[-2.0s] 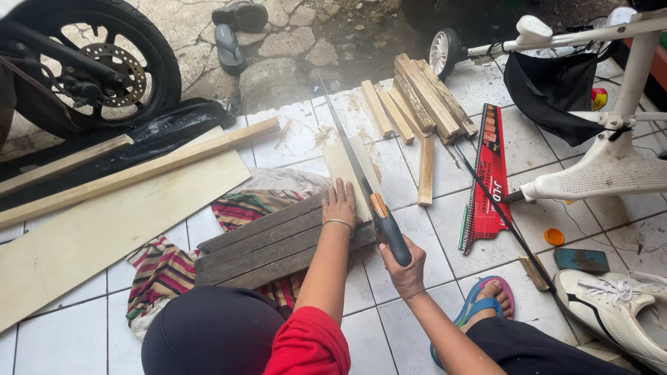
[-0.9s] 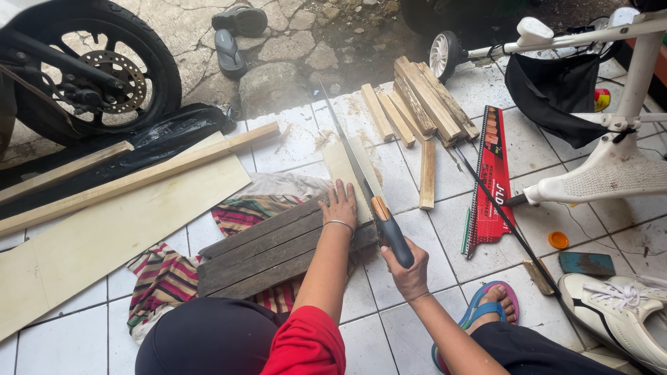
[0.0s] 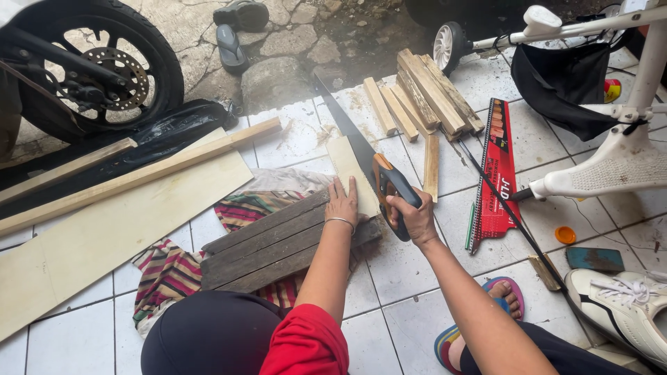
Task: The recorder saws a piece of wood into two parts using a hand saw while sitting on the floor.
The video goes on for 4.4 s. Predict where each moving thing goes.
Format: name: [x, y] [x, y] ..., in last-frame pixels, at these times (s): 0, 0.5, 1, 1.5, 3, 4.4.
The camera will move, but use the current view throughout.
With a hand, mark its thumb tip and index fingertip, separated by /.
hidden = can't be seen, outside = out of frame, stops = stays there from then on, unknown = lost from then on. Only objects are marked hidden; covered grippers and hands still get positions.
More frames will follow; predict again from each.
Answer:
hand saw with black and orange handle: [367, 159] [374, 187] stops
left hand: [367, 221]/[350, 175] [363, 221]/[349, 177] [358, 209]/[350, 178] [355, 202]/[353, 180] [367, 226]/[355, 182] [365, 224]/[354, 182]
right hand: [390, 196]/[395, 205] [393, 246]/[398, 255] [391, 244]/[394, 249] [394, 251]/[397, 257] stops

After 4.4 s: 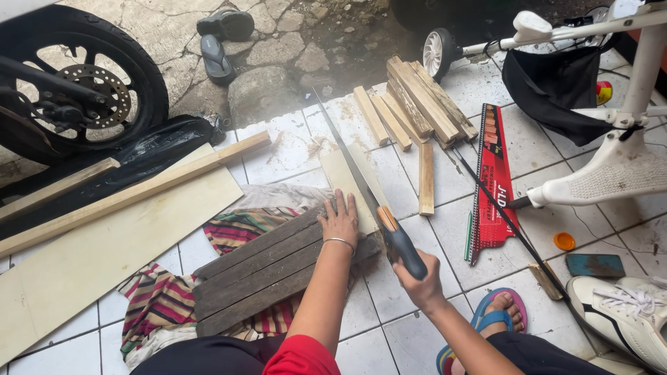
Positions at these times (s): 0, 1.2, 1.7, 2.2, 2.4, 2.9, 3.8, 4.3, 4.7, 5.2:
hand saw with black and orange handle: [369, 196] [361, 183] [365, 188] [371, 197] [367, 190] [358, 169] [361, 178] [359, 172] [366, 180] [353, 184]
small pale plywood piece: [351, 186] [348, 186] [349, 187] [351, 186] [350, 186] [347, 187] [348, 187] [347, 187] [349, 189] [337, 192]
right hand: [397, 265]/[399, 269] [386, 247]/[391, 248] [391, 254]/[396, 259] [398, 266]/[403, 272] [389, 251]/[395, 256] [378, 218]/[382, 222] [380, 234]/[386, 239] [379, 224]/[384, 233] stops

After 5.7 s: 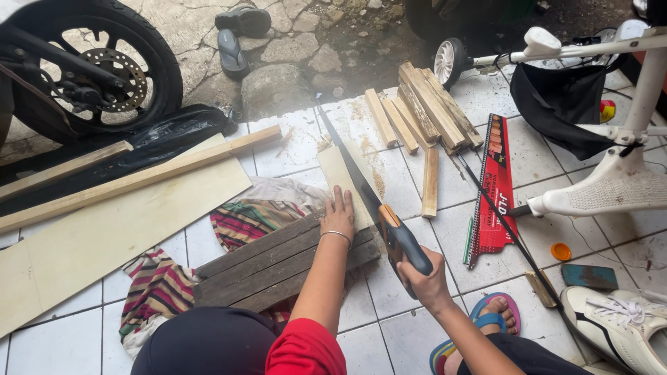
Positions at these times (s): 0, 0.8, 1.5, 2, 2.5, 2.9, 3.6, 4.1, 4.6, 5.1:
hand saw with black and orange handle: [372, 203] [363, 188] [365, 185] [388, 176] [400, 175] [368, 180] [370, 185] [369, 185] [368, 195] [374, 196]
small pale plywood piece: [345, 185] [352, 186] [370, 180] [368, 189] [352, 184] stops
left hand: [348, 220]/[347, 189] [342, 187]/[335, 190] [353, 188]/[343, 183] [363, 188]/[354, 188] [337, 205]/[326, 181] [350, 194]/[336, 186] [348, 190]/[332, 191] [340, 188]/[335, 190] stops
right hand: [400, 260]/[405, 268] [379, 245]/[384, 245] [383, 246]/[386, 249] [409, 240]/[410, 241] [419, 240]/[418, 239] [395, 247]/[398, 248] [400, 248]/[403, 251] [391, 253]/[394, 258] [390, 259]/[393, 264] [404, 258]/[408, 265]

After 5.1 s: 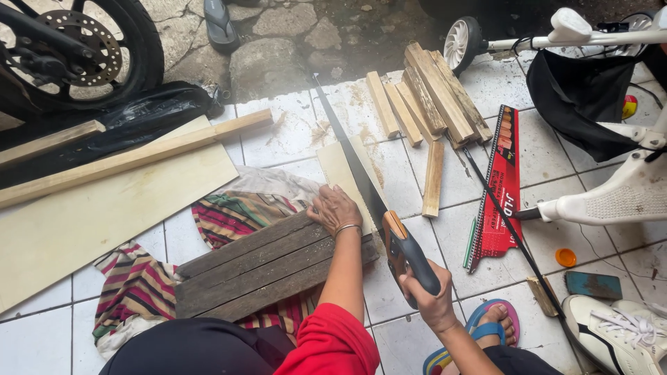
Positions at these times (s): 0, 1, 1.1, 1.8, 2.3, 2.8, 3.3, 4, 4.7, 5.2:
hand saw with black and orange handle: [375, 202] [362, 189] [369, 206] [353, 174] [352, 169] [354, 164] [360, 176] [369, 194] [363, 187] [366, 189]
right hand: [406, 274]/[409, 281] [388, 257]/[391, 258] [401, 278]/[401, 278] [374, 234]/[378, 237] [372, 231]/[377, 235] [376, 217]/[375, 217] [378, 234]/[381, 236] [399, 261]/[400, 259] [393, 244]/[393, 242] [392, 251]/[392, 252]

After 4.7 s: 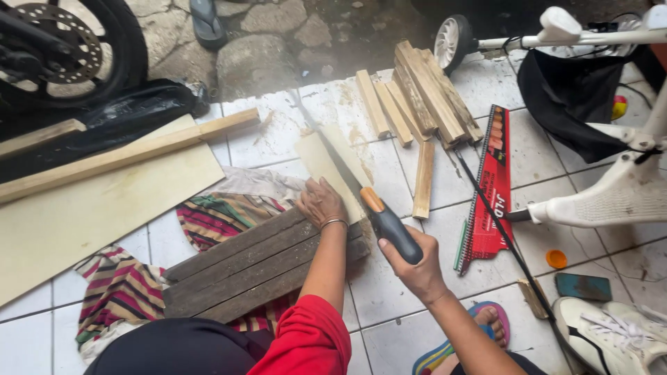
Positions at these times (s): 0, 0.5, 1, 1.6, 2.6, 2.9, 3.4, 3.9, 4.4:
hand saw with black and orange handle: [353, 183] [355, 185] [356, 191] [345, 164] [344, 172] [357, 191] [356, 183] [353, 177] [348, 174]
right hand: [383, 240]/[383, 238] [381, 247]/[382, 248] [381, 256]/[379, 251] [366, 220]/[371, 227] [364, 233]/[368, 235] [382, 258]/[383, 264] [378, 248]/[382, 258] [372, 240]/[374, 245] [368, 237]/[372, 243]

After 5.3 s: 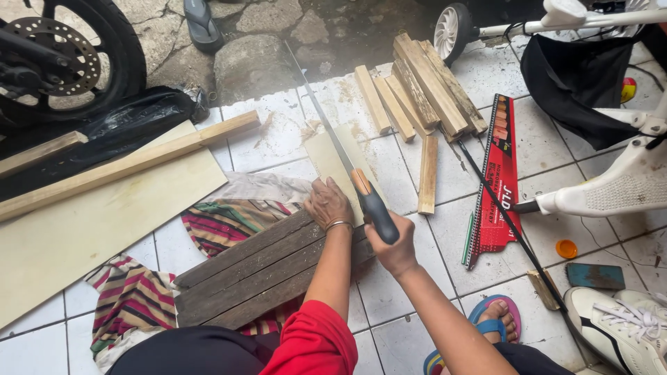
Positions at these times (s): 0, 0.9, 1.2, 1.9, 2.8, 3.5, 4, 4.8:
hand saw with black and orange handle: [349, 167] [364, 188] [363, 197] [358, 193] [363, 198] [356, 186] [348, 164] [359, 187]
right hand: [368, 225]/[370, 225] [392, 242]/[397, 251] [389, 268]/[393, 270] [389, 264]/[392, 264] [392, 267]/[393, 262] [380, 253]/[386, 259] [369, 223]/[376, 230] [383, 252]/[383, 256]

